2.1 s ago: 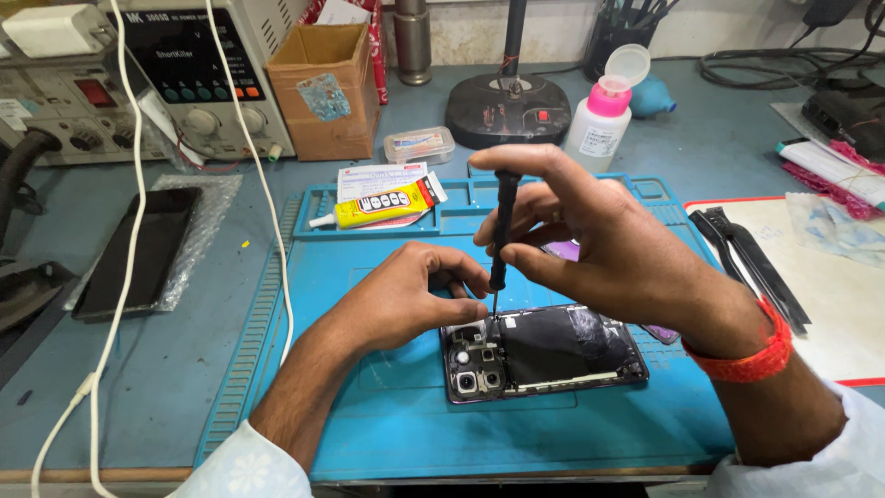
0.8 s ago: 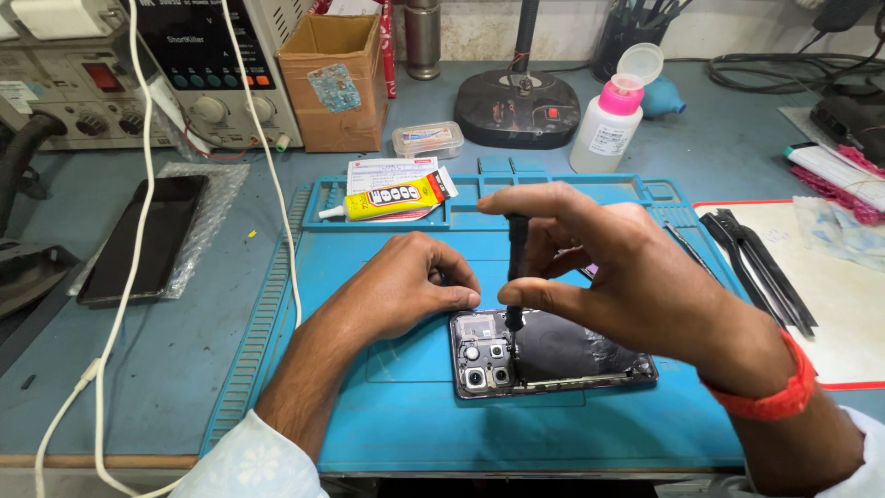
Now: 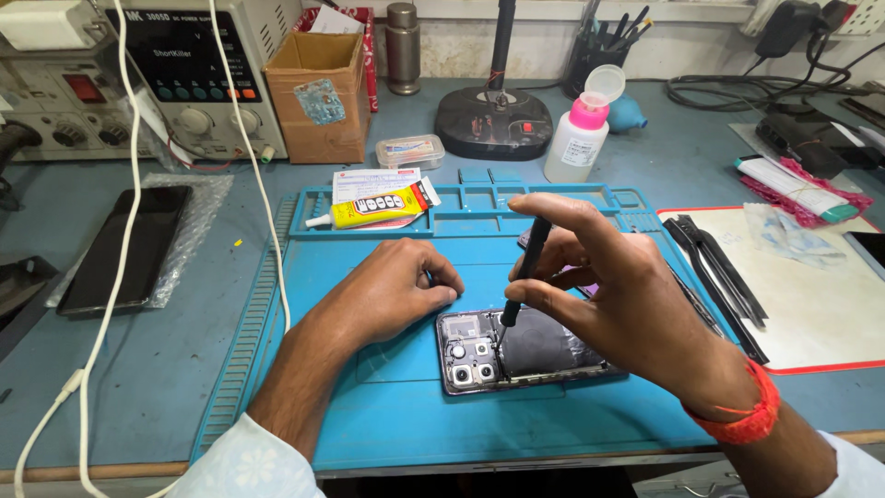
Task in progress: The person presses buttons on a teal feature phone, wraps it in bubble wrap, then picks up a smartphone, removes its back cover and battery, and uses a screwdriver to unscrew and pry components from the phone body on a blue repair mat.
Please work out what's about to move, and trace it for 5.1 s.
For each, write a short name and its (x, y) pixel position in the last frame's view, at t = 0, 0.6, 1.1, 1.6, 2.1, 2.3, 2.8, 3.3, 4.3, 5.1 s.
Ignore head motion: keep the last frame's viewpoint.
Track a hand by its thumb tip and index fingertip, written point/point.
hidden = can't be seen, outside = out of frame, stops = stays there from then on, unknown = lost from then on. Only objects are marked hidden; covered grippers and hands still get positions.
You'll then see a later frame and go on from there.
black precision screwdriver: (526, 274) (512, 280) (534, 282) (531, 286) (526, 292) (527, 284) (533, 291) (529, 285) (532, 285) (567, 264)
left hand: (450, 299)/(458, 289) (480, 395)/(506, 282) (493, 410)/(529, 272) (488, 405)/(528, 283) (489, 356)/(505, 341) (491, 357)/(504, 349) (475, 313)/(484, 297) (480, 329)/(490, 306) (482, 334)/(494, 310) (475, 325)/(469, 311)
right hand: (514, 296)/(518, 204) (514, 315)/(496, 222) (525, 329)/(520, 227) (527, 320)/(509, 228) (532, 318)/(500, 235) (519, 311)/(499, 223) (534, 319)/(509, 236) (528, 327)/(508, 230) (535, 317)/(511, 217) (558, 294)/(575, 187)

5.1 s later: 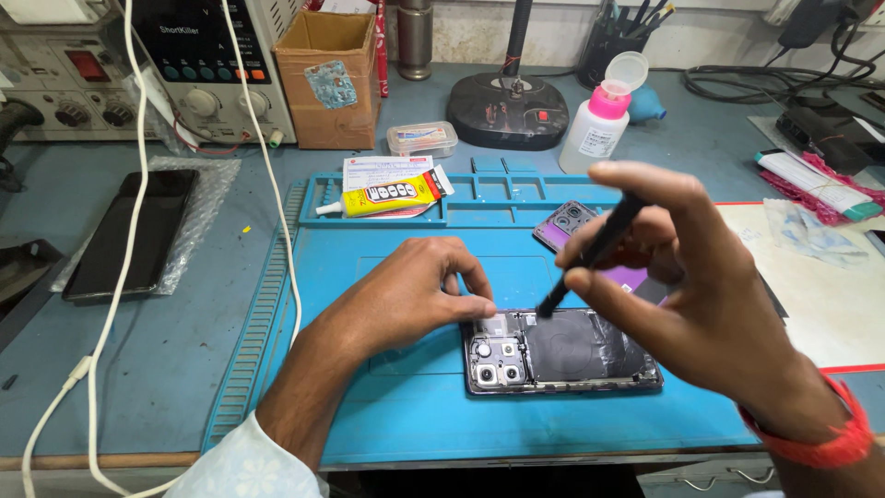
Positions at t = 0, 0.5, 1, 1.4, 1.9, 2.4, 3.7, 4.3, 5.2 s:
black precision screwdriver: (589, 257) (579, 310) (576, 220) (563, 219) (571, 213) (547, 225) (544, 224) (555, 220) (539, 252)
left hand: (487, 317)/(481, 302) (468, 296)/(464, 287) (500, 289)/(495, 266) (479, 303)/(476, 277) (468, 295)/(457, 280) (462, 265)/(453, 259) (468, 277)/(461, 270) (466, 263)/(462, 260) (473, 305)/(488, 290)
right hand: (578, 288)/(601, 177) (575, 342)/(573, 239) (558, 245)/(610, 147) (545, 239)/(589, 154) (556, 225)/(579, 153) (533, 241)/(563, 169) (532, 237)/(564, 179) (541, 231)/(579, 168) (533, 270)/(568, 184)

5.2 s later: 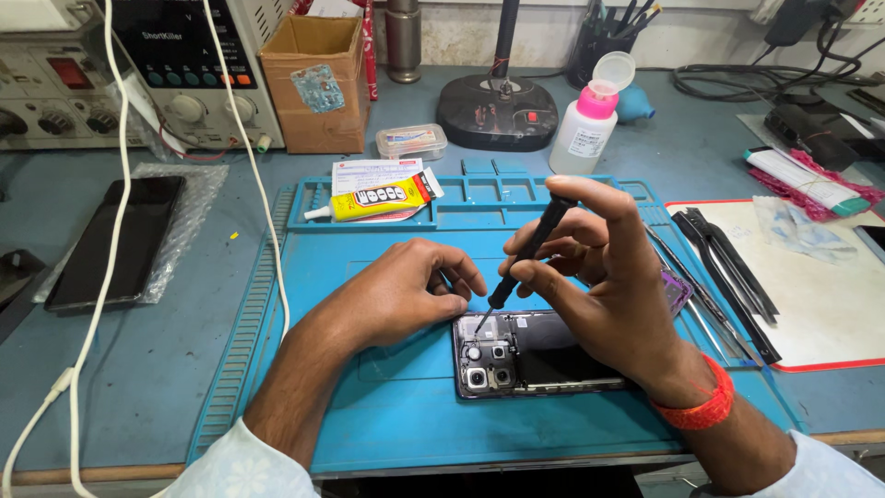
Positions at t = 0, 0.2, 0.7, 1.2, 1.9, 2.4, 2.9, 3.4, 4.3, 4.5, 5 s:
black precision screwdriver: (527, 255) (526, 260) (509, 268) (489, 271) (492, 275) (498, 265) (493, 270) (494, 264) (486, 271) (489, 262) (493, 266)
right hand: (522, 273)/(555, 186) (517, 282)/(550, 194) (497, 295)/(524, 200) (496, 305)/(493, 214) (497, 308)/(491, 219) (484, 289)/(493, 192) (498, 297)/(491, 207) (490, 311)/(497, 206) (486, 305)/(487, 206) (484, 308)/(496, 197) (493, 299)/(499, 198)

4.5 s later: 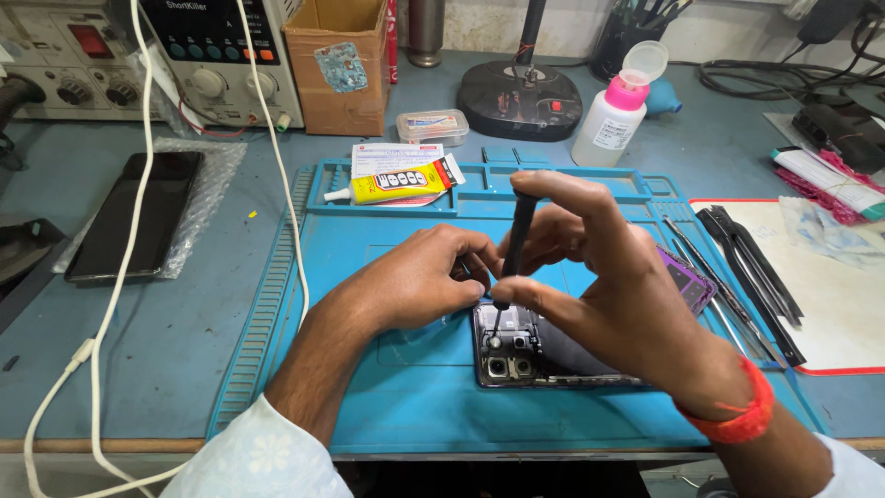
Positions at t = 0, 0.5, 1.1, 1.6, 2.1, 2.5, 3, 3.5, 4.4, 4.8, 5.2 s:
black precision screwdriver: (514, 250) (519, 254) (538, 212) (534, 222) (523, 229) (521, 232) (510, 244) (513, 258) (505, 274) (503, 275) (508, 269)
left hand: (477, 295)/(493, 276) (478, 289)/(493, 273) (477, 302)/(480, 286) (459, 264)/(455, 253) (451, 259)/(452, 249) (467, 268)/(467, 260) (475, 305)/(494, 290) (477, 320)/(492, 312) (478, 336)/(484, 322) stops
right hand: (506, 298)/(526, 184) (516, 288)/(530, 185) (531, 233)/(583, 141) (522, 244)/(572, 149) (515, 256)/(557, 159) (509, 257)/(549, 163) (508, 258)/(532, 183) (508, 282)/(532, 207) (518, 302)/(524, 233) (522, 303)/(521, 230) (527, 284)/(528, 226)

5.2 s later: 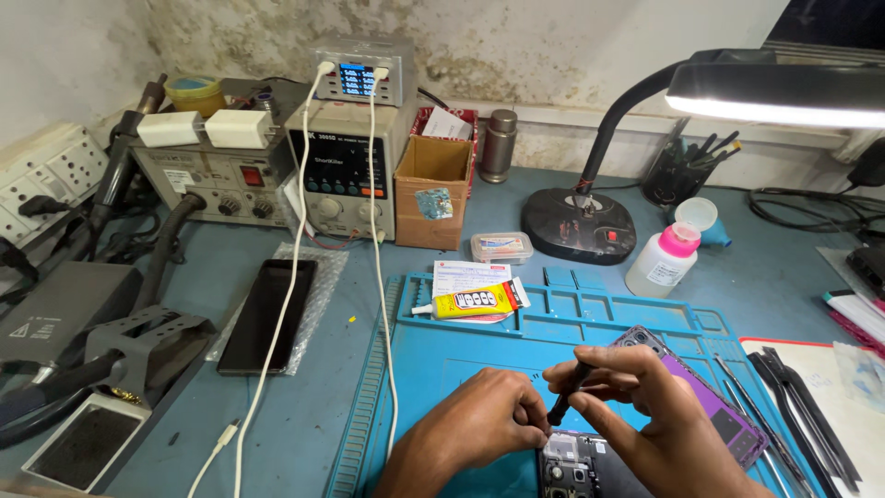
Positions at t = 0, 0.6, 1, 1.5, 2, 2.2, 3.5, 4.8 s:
black precision screwdriver: (567, 394) (565, 387) (566, 387) (567, 385) (561, 386) (563, 384) (558, 378) (550, 383)
left hand: (538, 444)/(541, 432) (392, 331)/(340, 282) (447, 356)/(418, 295) (530, 433)/(535, 417) (535, 437)/(533, 425) (536, 436)/(533, 423) (535, 440)/(533, 426) (293, 356)/(224, 312)
right hand: (583, 409)/(587, 359) (576, 398)/(580, 349) (570, 400)/(579, 348) (566, 394)/(579, 342) (559, 395)/(569, 344) (560, 395)/(561, 340) (560, 390)/(552, 333) (554, 395)/(538, 336)

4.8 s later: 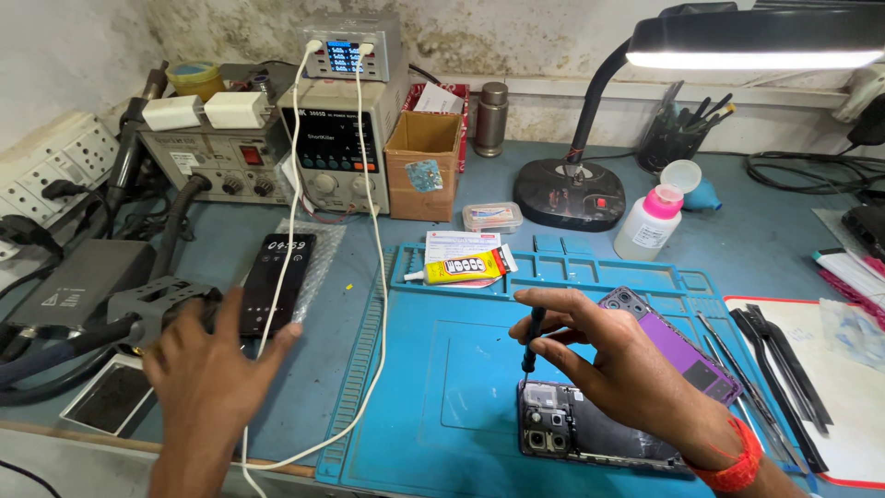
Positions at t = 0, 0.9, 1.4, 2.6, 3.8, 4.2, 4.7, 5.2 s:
black precision screwdriver: (532, 339) (538, 339) (544, 338) (553, 335) stops
left hand: (296, 324)/(231, 284) (304, 337)/(245, 303) (524, 395)/(519, 352) (538, 397)/(532, 385) stops
right hand: (537, 350)/(521, 295) (541, 353)/(527, 293) (545, 342)/(535, 295) (555, 344)/(550, 288) (557, 349)/(549, 289) stops

